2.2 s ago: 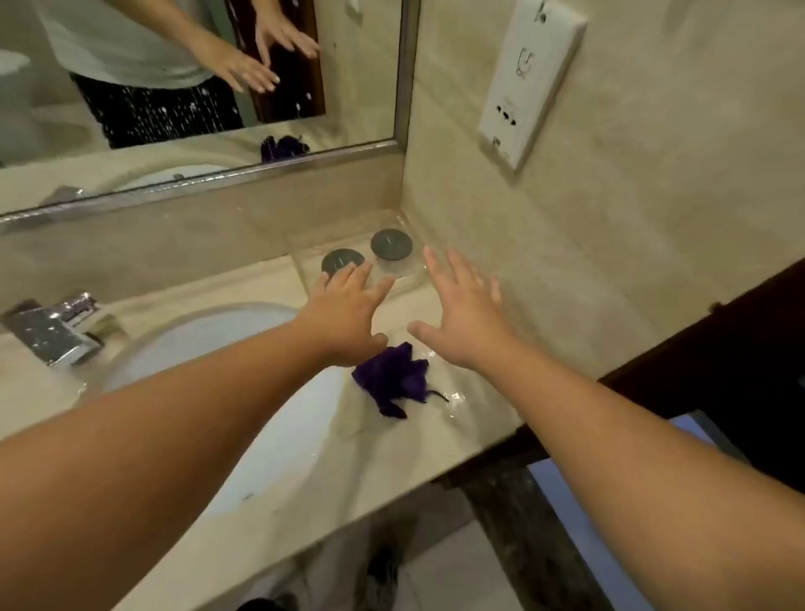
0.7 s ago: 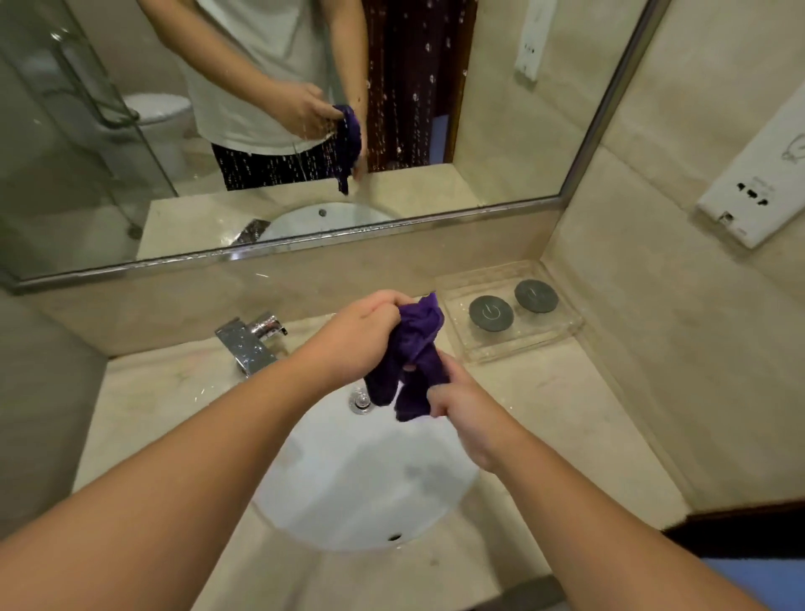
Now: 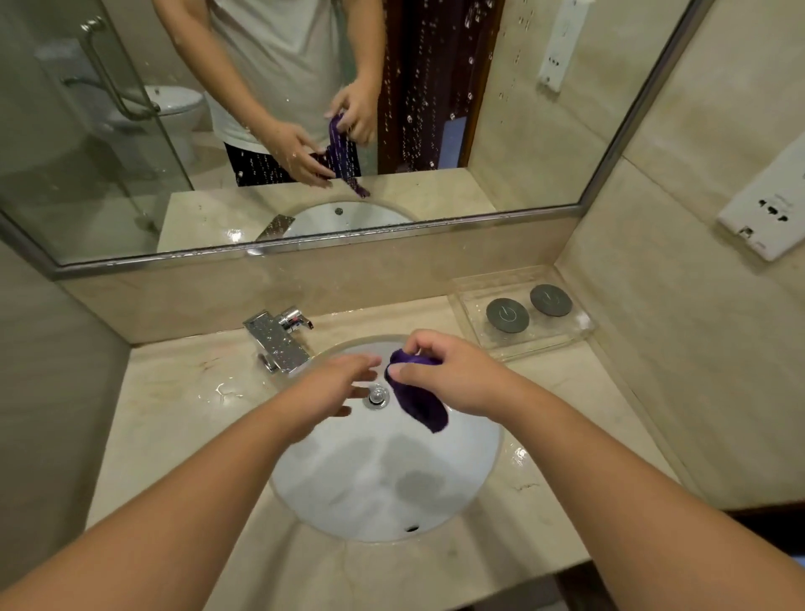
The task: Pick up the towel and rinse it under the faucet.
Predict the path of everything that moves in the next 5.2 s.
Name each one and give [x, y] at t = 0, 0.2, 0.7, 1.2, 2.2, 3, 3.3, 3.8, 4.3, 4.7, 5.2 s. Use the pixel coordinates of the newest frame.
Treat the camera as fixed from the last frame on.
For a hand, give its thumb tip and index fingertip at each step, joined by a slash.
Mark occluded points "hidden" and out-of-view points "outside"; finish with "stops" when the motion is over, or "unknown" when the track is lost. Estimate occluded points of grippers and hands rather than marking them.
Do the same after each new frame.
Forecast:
purple towel: [418, 393] [406, 388] [409, 357] [425, 352] [403, 385] [373, 332] [362, 337] [364, 347] [362, 350] [378, 379] [347, 394]
left hand: [377, 358]/[385, 360] [394, 388]/[398, 358] [397, 336]/[373, 322] [369, 340]/[365, 331] [388, 347]/[382, 361] [371, 308]/[345, 329] [375, 372]/[376, 374] [357, 323]/[367, 327] [386, 368]/[387, 372] [384, 422]/[367, 406] [368, 425]/[350, 412]
right hand: [389, 370]/[404, 367] [411, 376]/[409, 367] [424, 371]/[430, 365] [441, 339]/[454, 342] [430, 407]/[443, 380] [413, 367]/[398, 348] [388, 328]/[397, 329] [385, 343]/[382, 341] [416, 356]/[390, 298] [396, 388]/[382, 375] [370, 402]/[363, 366]

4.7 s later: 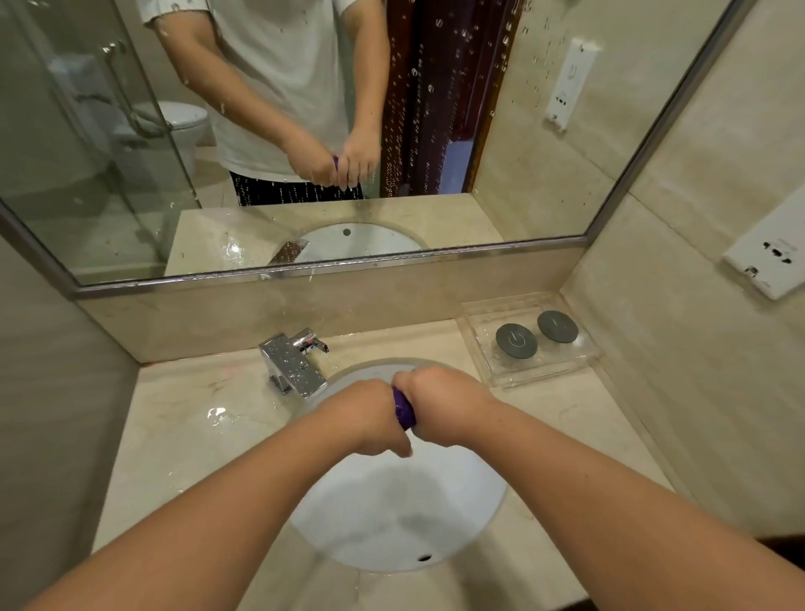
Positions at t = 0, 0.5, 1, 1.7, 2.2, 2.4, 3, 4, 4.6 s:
purple towel: [402, 408] [372, 423] [353, 485] [330, 436] [342, 394] [340, 415] [332, 428] [337, 450] [340, 450]
left hand: [406, 451]/[389, 434] [390, 453]/[369, 438] [339, 463]/[341, 454] [323, 415]/[342, 433] [328, 409]/[330, 399] [330, 428]/[331, 400] [314, 435]/[320, 404] [327, 403]/[341, 395] [332, 396]/[345, 390]
right hand: [418, 416]/[404, 403] [391, 429]/[383, 392] [372, 474]/[369, 456] [325, 414]/[326, 413] [361, 320]/[354, 344] [330, 388]/[322, 412] [329, 433]/[333, 431] [324, 399]/[319, 415] [332, 385]/[318, 400]

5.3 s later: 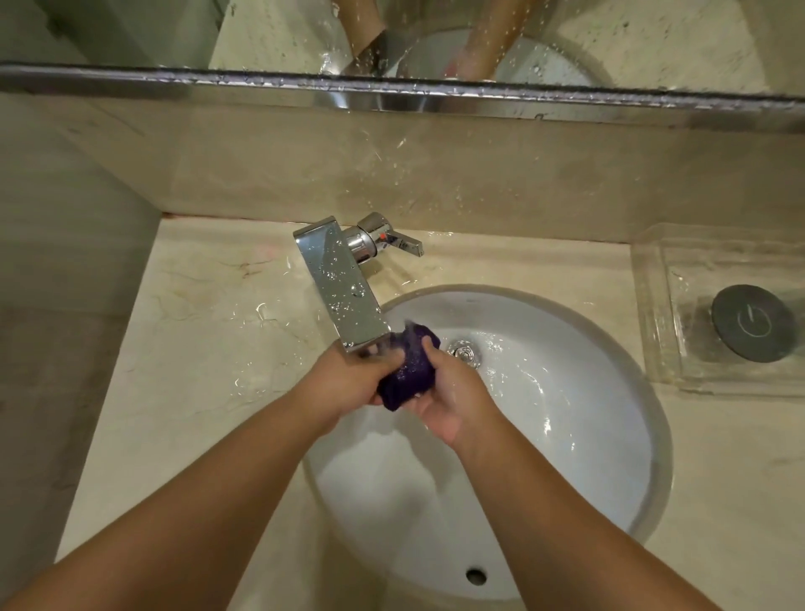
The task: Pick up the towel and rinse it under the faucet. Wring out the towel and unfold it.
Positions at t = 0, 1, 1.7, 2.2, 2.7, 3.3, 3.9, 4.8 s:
purple towel: [407, 367] [408, 360] [378, 391] [366, 409] [384, 382] [465, 459] [583, 462] [653, 498]
chrome faucet lever handle: [402, 241] [402, 241] [402, 241] [402, 241] [391, 247] [391, 254] stops
left hand: [405, 351]/[411, 348] [411, 343]/[421, 343] [390, 355]/[396, 350] [383, 339]/[401, 363] [386, 352]/[402, 347] [489, 370]/[512, 404] [620, 346]/[608, 441] [480, 308]/[416, 359]
right hand: [419, 339]/[391, 343] [437, 315]/[412, 332] [397, 350]/[378, 357] [366, 354]/[346, 359] [406, 260]/[394, 247] [502, 367]/[484, 396] [607, 454]/[592, 443] outside

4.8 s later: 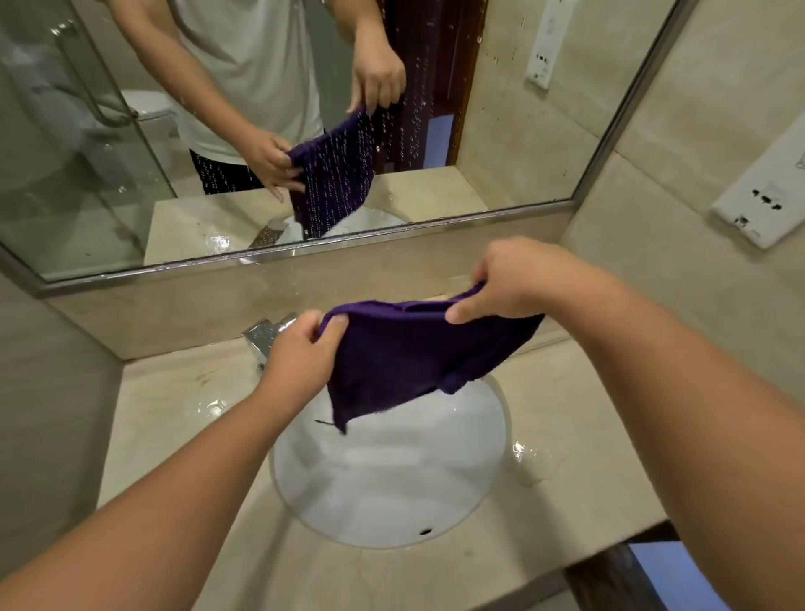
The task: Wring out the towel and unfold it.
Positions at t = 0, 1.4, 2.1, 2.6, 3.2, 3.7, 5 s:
purple towel: [415, 353] [368, 337] [378, 310] [359, 351] [379, 370] [375, 354] [397, 366]
left hand: [341, 314]/[322, 343] [311, 319]/[294, 337] [383, 326]/[405, 344] [362, 297]/[402, 329] [388, 408]/[381, 395] [371, 386]/[364, 379] [397, 408]/[383, 389]
right hand: [443, 317]/[487, 305] [362, 380]/[382, 357] [389, 256]/[403, 249] [379, 375]/[371, 370] [388, 378]/[374, 357] [391, 375]/[375, 343] [405, 372]/[410, 360]

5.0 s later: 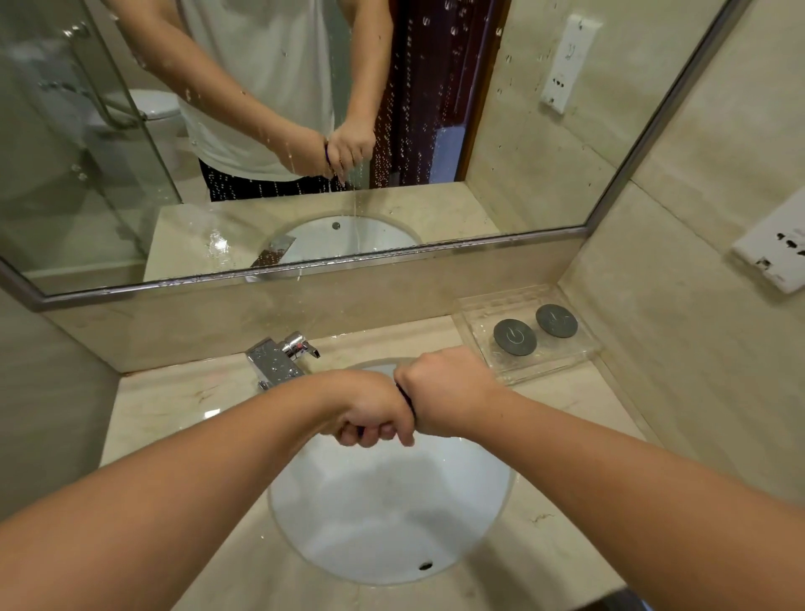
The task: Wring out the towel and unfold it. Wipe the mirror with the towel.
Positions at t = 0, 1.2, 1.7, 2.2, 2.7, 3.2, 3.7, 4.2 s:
purple towel: [406, 401] [401, 335] [418, 355] [464, 341] [548, 281] [585, 280] [554, 294] [554, 261]
left hand: [405, 445]/[392, 426] [401, 320]/[409, 328] [433, 327]/[420, 321] [521, 274]/[470, 292] [593, 223]/[559, 246] [553, 172]/[546, 203] [507, 244]/[509, 268] [505, 247]/[511, 234]
right hand: [414, 405]/[421, 395] [429, 307]/[409, 315] [430, 310]/[426, 298] [480, 317]/[473, 312] [565, 249]/[554, 264] [565, 276]/[563, 271] [564, 262]/[561, 239] [618, 239]/[623, 218]

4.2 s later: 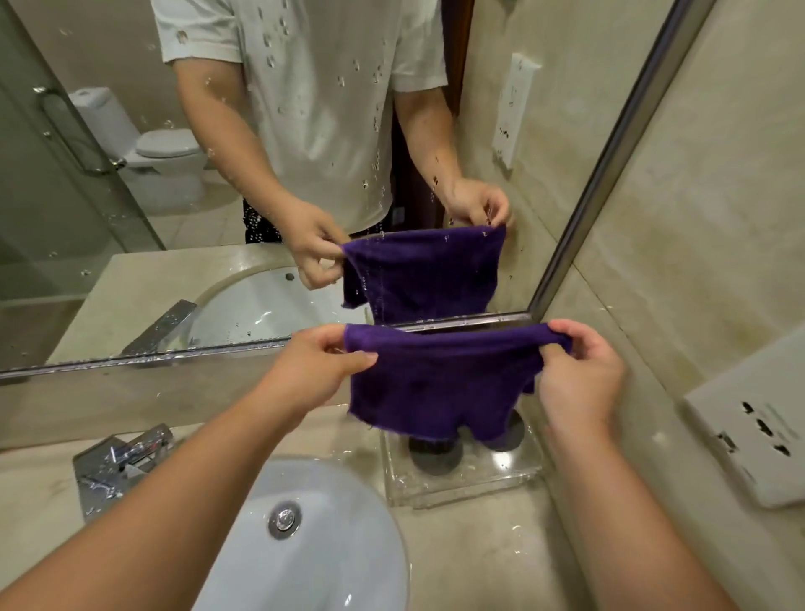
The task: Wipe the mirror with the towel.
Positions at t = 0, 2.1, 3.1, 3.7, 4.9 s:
purple towel: [443, 378] [358, 346] [382, 349] [204, 371] [80, 385]
left hand: [372, 357]/[379, 342] [290, 347]/[323, 356] [317, 343]/[348, 352] [124, 367]/[164, 374] outside/[33, 382]
right hand: [547, 347]/[546, 323] [401, 347]/[425, 323] [426, 322]/[431, 315] [242, 343]/[259, 339] [131, 380]/[116, 371]

